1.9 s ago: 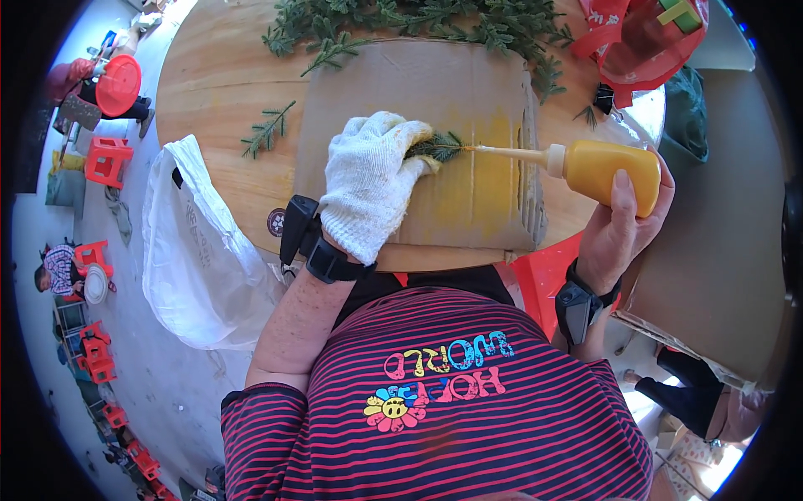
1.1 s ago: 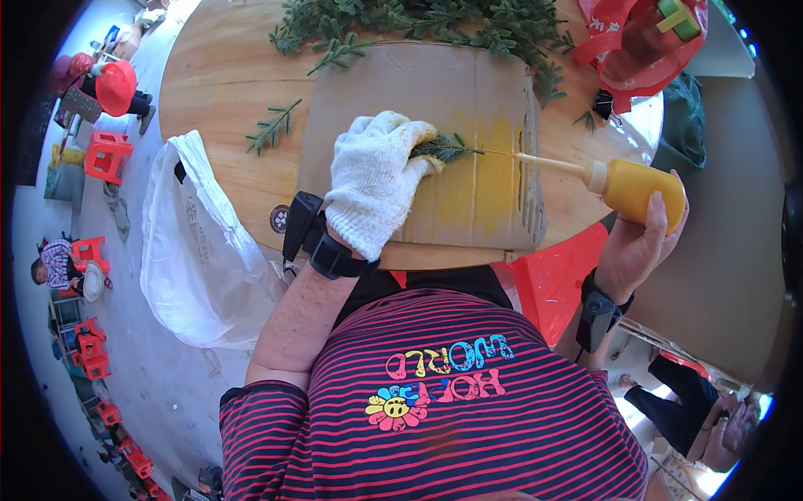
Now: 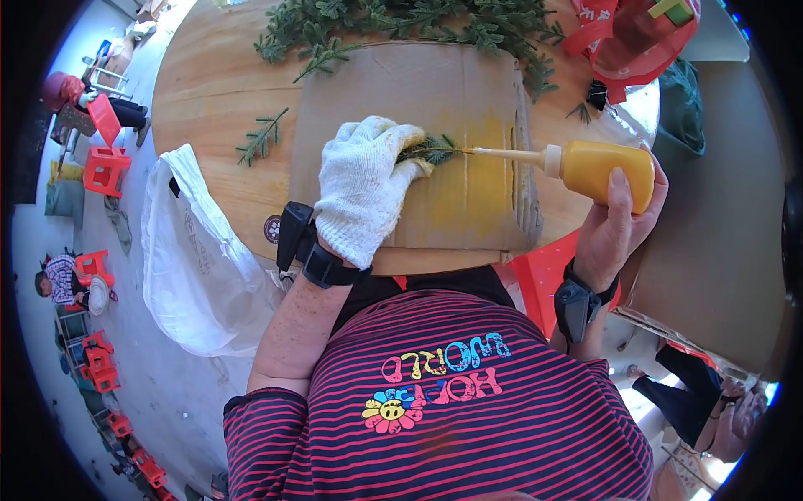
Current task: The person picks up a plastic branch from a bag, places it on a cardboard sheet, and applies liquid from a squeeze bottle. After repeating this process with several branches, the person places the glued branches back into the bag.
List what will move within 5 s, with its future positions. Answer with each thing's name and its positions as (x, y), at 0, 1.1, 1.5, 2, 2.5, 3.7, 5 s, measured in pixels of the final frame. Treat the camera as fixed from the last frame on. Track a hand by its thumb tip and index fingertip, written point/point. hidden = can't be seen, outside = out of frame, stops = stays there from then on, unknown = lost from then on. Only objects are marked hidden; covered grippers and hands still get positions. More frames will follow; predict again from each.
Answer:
yellow squeeze bottle: (601, 172) (623, 179) (611, 171) (593, 164) (585, 164) (593, 163) (606, 172)
green plastic branch: (432, 150) (412, 150) (273, 158) hidden hidden (250, 170) (250, 170)
green plastic branch: (325, 56) (325, 56) (325, 56) (325, 56) hidden (435, 145) (438, 156)
left hand: (426, 167)/(418, 139) (402, 167)/(393, 134) (273, 175)/(256, 150) (285, 104)/(276, 87) (334, 65)/(336, 57) (405, 160)/(419, 125) (419, 175)/(427, 138)
right hand: (621, 169)/(645, 152) (650, 187)/(650, 165) (638, 177)/(630, 156) (621, 172)/(607, 149) (618, 174)/(603, 151) (625, 173)/(608, 149) (636, 183)/(624, 156)

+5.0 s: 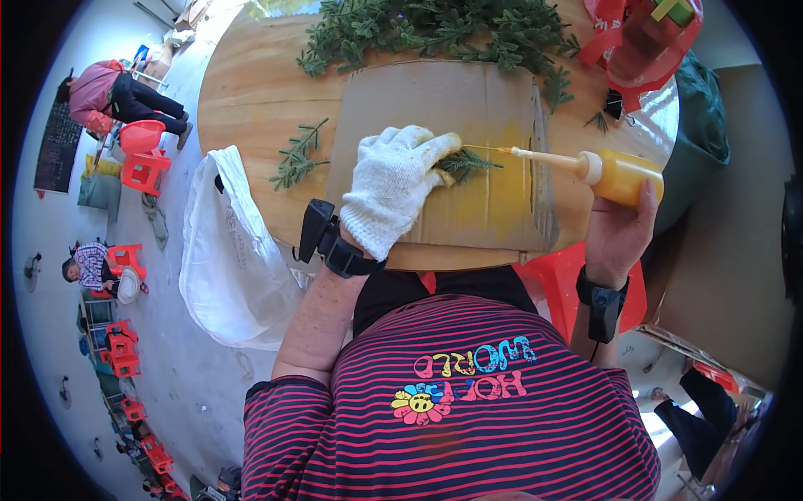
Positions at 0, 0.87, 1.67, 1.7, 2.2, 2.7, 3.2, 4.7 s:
yellow squeeze bottle: (622, 177) (603, 161) (604, 159) (605, 160) (622, 171) (624, 183) (632, 193) (616, 159)
green plastic branch: (463, 163) (462, 165) (464, 164) (465, 164) (464, 165) (464, 165) (463, 164) (322, 110)
right hand: (650, 186)/(639, 161) (624, 159)/(641, 135) (622, 152)/(642, 133) (623, 153)/(643, 134) (639, 165)/(657, 151) (644, 181)/(657, 167) (651, 190)/(663, 179) (643, 160)/(628, 143)

